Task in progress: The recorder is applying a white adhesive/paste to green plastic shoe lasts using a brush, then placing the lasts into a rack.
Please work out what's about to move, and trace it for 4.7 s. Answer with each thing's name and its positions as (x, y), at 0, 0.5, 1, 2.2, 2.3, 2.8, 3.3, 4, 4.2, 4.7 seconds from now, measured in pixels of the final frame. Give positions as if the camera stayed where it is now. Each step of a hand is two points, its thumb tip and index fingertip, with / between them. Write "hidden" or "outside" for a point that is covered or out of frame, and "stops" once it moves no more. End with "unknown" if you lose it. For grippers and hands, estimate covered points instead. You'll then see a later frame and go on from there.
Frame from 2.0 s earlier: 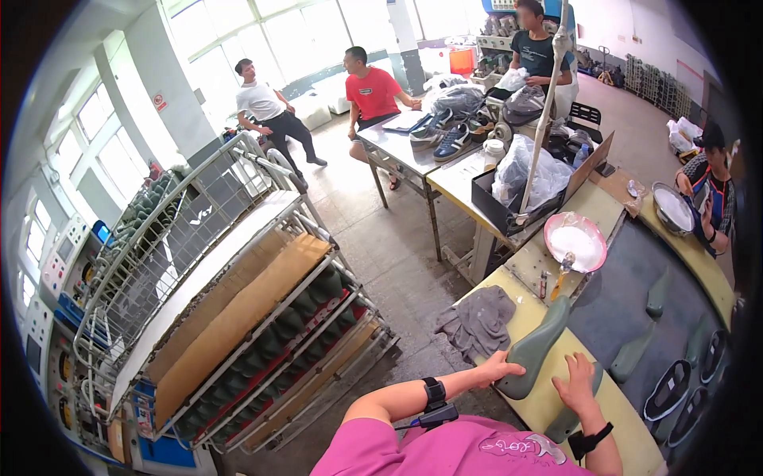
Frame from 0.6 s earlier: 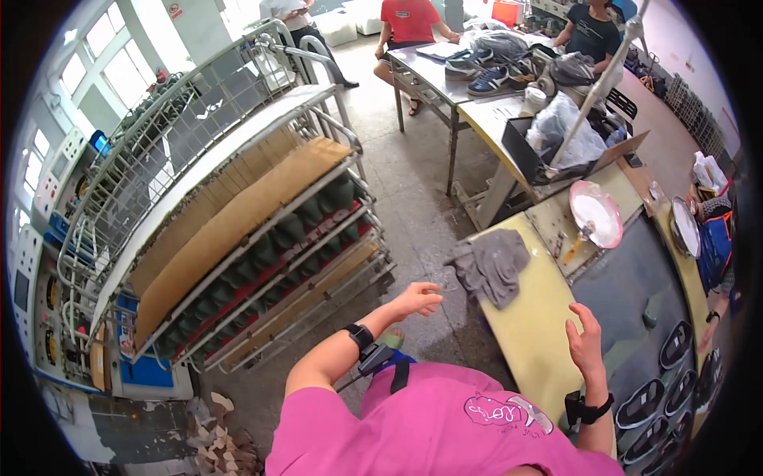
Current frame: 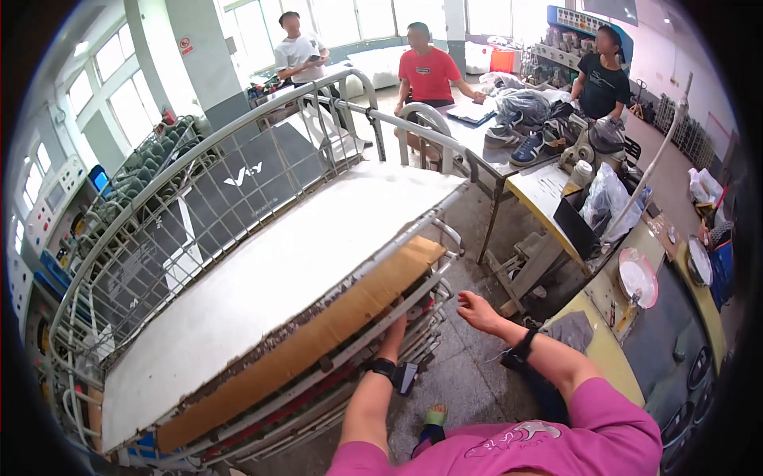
green plastic shoe last: hidden hidden (395, 324) (537, 338) (572, 356) (611, 392) (615, 404) (627, 404) stops
green plastic shoe last: hidden hidden (379, 343) (420, 391) (449, 390) (583, 381) (611, 377) stops
left hand: (401, 295)/(386, 288) (376, 320)/(366, 309) (353, 336)/(357, 327) (378, 418)/(388, 403) (398, 417)/(411, 400) (537, 389)/(546, 387) (584, 390)/(580, 396) (366, 308)/(349, 310) (352, 318)/(341, 322) (459, 406)/(456, 383)
right hand: (459, 308)/(459, 295) (410, 301)/(410, 286) (413, 297)/(424, 276) (552, 309)/(549, 307) (588, 324)/(583, 322) (635, 366)/(635, 360) (612, 417)/(615, 403) (575, 398)/(574, 387) (563, 399)/(561, 390) (521, 381)/(513, 370)

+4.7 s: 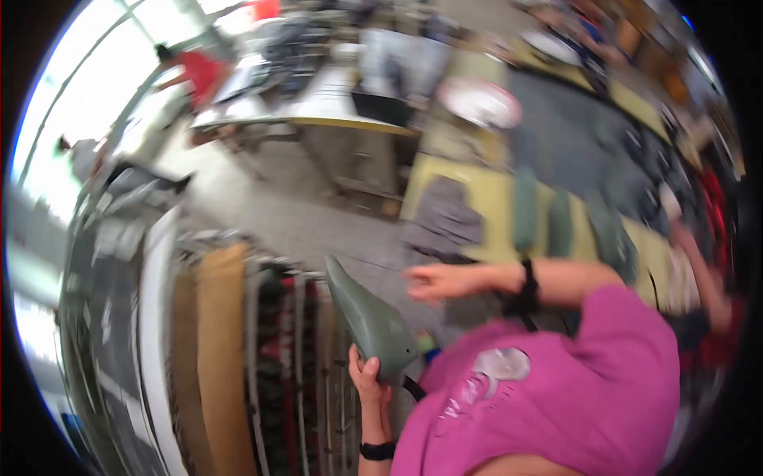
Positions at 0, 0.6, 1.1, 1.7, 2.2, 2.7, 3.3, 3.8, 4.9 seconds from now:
green plastic shoe last: (602, 232) (602, 232) (606, 224) (623, 236) stops
green plastic shoe last: (560, 224) (560, 224) (565, 224) (596, 228) stops
green plastic shoe last: (525, 211) (525, 211) (525, 211) (525, 211) (525, 211) (525, 211) (525, 211) (525, 211) (506, 216)
green plastic shoe last: (372, 321) (601, 242) (589, 237) (608, 236) stops
green plastic shoe last: hidden hidden hidden hidden hidden (272, 292) (421, 300) (547, 222) (536, 222)
left hand: (374, 360)/(364, 337) (547, 266)/(530, 239) (574, 260)/(549, 240) (471, 270)/(462, 263) (279, 283)/(269, 297) (271, 288)/(259, 284) (409, 347)/(417, 317) (536, 236)/(547, 240) (514, 228)/(493, 211)
right hand: (413, 296)/(407, 286) (586, 236)/(595, 224) (595, 240)/(599, 226) (604, 210)/(601, 199) (535, 262)/(529, 252) (512, 279)/(507, 269) (590, 237)/(592, 217) (590, 254)/(594, 240) (523, 178)/(513, 163)

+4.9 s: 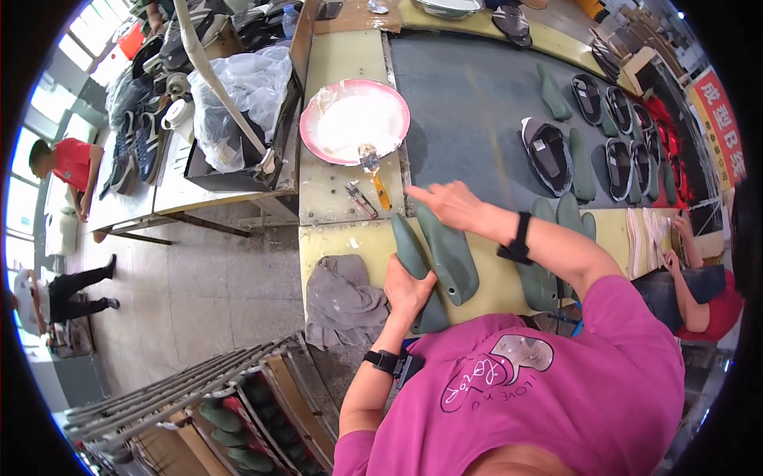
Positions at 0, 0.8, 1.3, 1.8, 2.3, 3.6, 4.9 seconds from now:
green plastic shoe last: (534, 280) (534, 280) (534, 280) (534, 280) (534, 280) (534, 280) (526, 243)
green plastic shoe last: (416, 271) (486, 244) (524, 163) (481, 95) (525, 94) stops
green plastic shoe last: (448, 255) (448, 255) (448, 255) (448, 255) (448, 255) (507, 224) (545, 159)
yellow-handled glue brush: (376, 177) (545, 178) (577, 190) (570, 215) (568, 209) (572, 191) (575, 231)
left hand: (430, 272)/(400, 256) (450, 250)/(444, 226) (492, 171)/(483, 165) (478, 91)/(464, 81) (457, 209)/(448, 182) (495, 240)/(489, 224) (528, 280)/(508, 238)
right hand: (429, 206)/(411, 191) (531, 192)/(528, 185) (562, 207)/(561, 207) (561, 245)/(562, 240) (554, 240)/(557, 231) (560, 202)/(555, 202) (555, 260)/(559, 245)

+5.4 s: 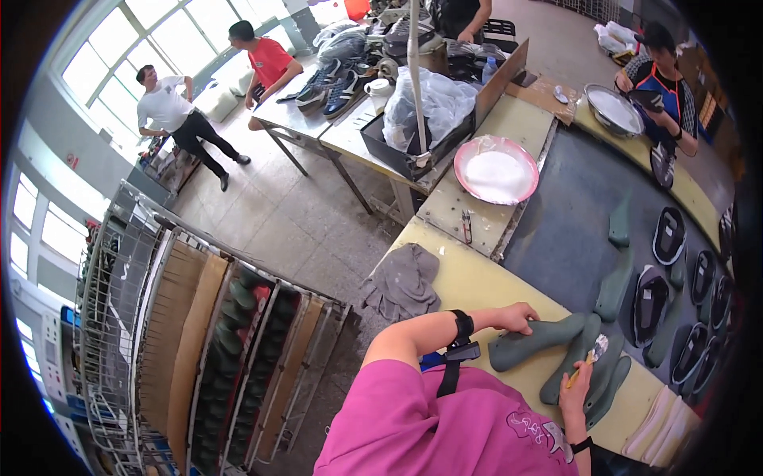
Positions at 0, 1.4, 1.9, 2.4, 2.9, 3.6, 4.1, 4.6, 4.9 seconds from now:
green plastic shoe last: (534, 340) (554, 262) (558, 245) (575, 190) (591, 195) stops
green plastic shoe last: (572, 357) (572, 357) (572, 357) (572, 357) (572, 357) (536, 340) (542, 322) (557, 255) (566, 254)
yellow-handled glue brush: (587, 362) (589, 354) (591, 353) (582, 358) (591, 342) (611, 347) (603, 313) (622, 342) (625, 402)
left hand: (528, 338)/(539, 322) (557, 259)/(553, 244) (537, 287)/(544, 247) (564, 225)/(566, 195) (550, 308)/(554, 289) (539, 341)/(540, 310) (539, 317)/(545, 307) (559, 241)/(554, 229) (553, 260)/(551, 242)
right hand: (569, 378)/(578, 367) (559, 371)/(568, 360) (556, 380)/(566, 365) (546, 387)/(556, 371) (554, 363)/(563, 351) (593, 353)/(595, 345) (587, 329)/(582, 327) (591, 363)/(596, 359) (589, 414)/(603, 408)

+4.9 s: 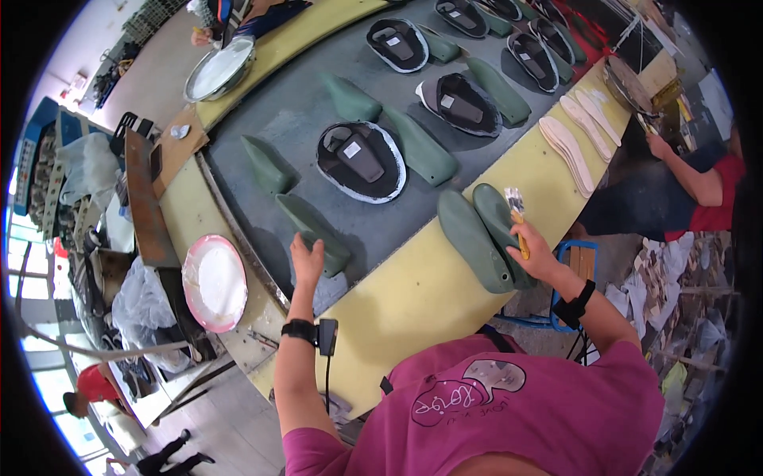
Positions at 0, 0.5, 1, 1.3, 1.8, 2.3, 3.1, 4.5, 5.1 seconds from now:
green plastic shoe last: (314, 234) (327, 211) stops
green plastic shoe last: hidden hidden hidden hidden hidden hidden outside (387, 356) (386, 343)
green plastic shoe last: hidden hidden hidden hidden hidden hidden outside (328, 354) (327, 351)
yellow-handled glue brush: (519, 221) (442, 211) (267, 329) (248, 306) (252, 324) stops
left hand: (319, 242)/(300, 234) (389, 346)/(375, 334) (385, 421)/(377, 416) (388, 447)/(381, 442) (388, 448)/(381, 446) outside outside (294, 329)/(276, 322) (305, 343)/(292, 332)
right hand: (509, 251)/(511, 235) (451, 228)/(442, 220) (295, 323)/(278, 330) (275, 301)/(255, 306) (328, 384)/(296, 386) (337, 439)/(313, 441) outside (348, 337)/(332, 308) (364, 342)/(344, 322)

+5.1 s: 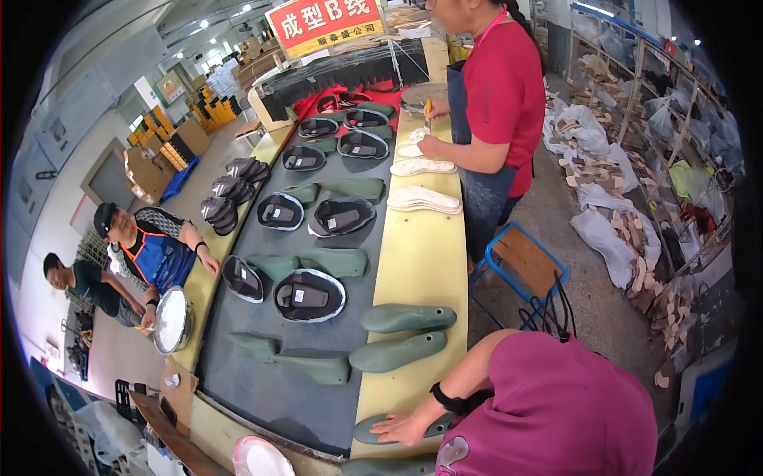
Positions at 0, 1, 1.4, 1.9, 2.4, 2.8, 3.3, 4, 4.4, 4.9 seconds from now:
green plastic shoe last: (389, 469) (386, 461) (386, 456) (384, 460) (394, 459) (402, 459) (403, 455) (408, 456) (405, 465) (395, 444)
yellow-handled glue brush: outside outside outside outside outside outside outside outside (339, 434) (348, 393)
left hand: (365, 473)/(351, 473) (384, 459)/(360, 463) (383, 459)/(365, 457) (396, 461)/(372, 468) outside (395, 454)/(378, 462) (400, 450)/(381, 460) (404, 449)/(384, 460) (394, 461)/(378, 465) (389, 442)/(364, 431)
right hand: (404, 442)/(380, 440) (412, 438)/(381, 434) (411, 434)/(380, 429) (408, 435)/(377, 433) (410, 434)/(379, 431) (419, 422)/(393, 418) (343, 441)/(325, 452) (337, 469)/(331, 473) (355, 430)/(348, 431) (356, 392)/(353, 392)

